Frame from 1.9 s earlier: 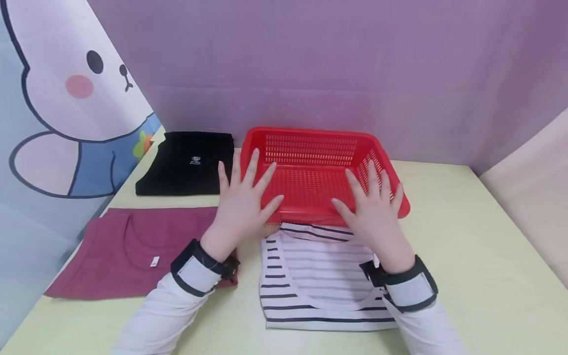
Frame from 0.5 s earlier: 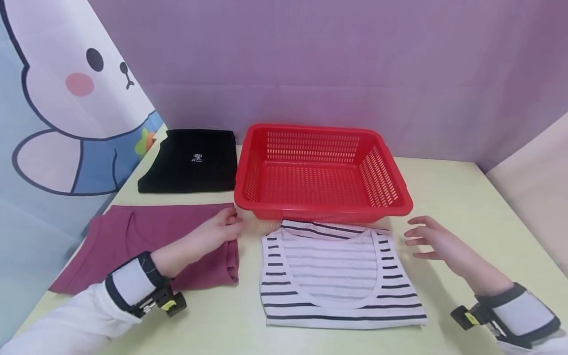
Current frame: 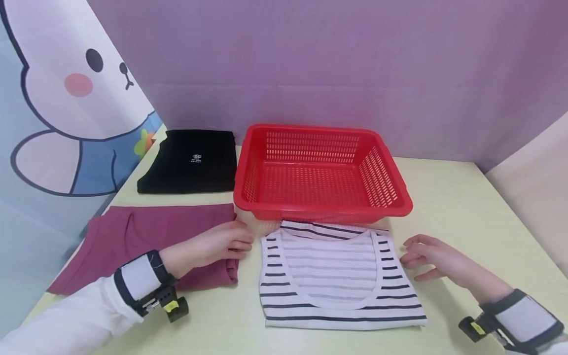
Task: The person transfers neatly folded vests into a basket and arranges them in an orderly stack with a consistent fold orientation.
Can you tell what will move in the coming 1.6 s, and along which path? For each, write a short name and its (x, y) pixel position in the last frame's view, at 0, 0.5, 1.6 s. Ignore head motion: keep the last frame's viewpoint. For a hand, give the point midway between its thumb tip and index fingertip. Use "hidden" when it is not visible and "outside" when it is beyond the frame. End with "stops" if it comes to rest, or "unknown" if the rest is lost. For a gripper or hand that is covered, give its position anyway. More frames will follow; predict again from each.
left hand: (251, 234) (262, 235) (275, 244)
right hand: (405, 249) (405, 257) (385, 267)

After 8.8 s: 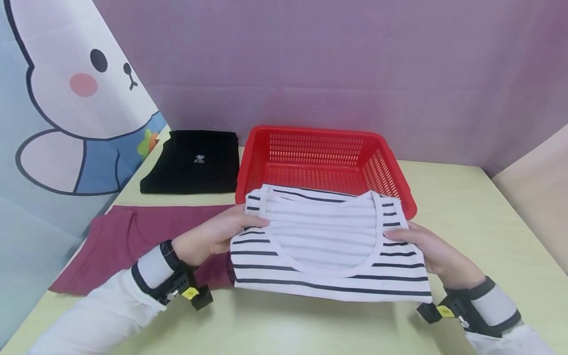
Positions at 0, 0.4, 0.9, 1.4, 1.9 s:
white vest with black stripes: (327, 242) (328, 238) (331, 226) (334, 203) hidden
left hand: (271, 215) (272, 210) (273, 198) (276, 178) unknown

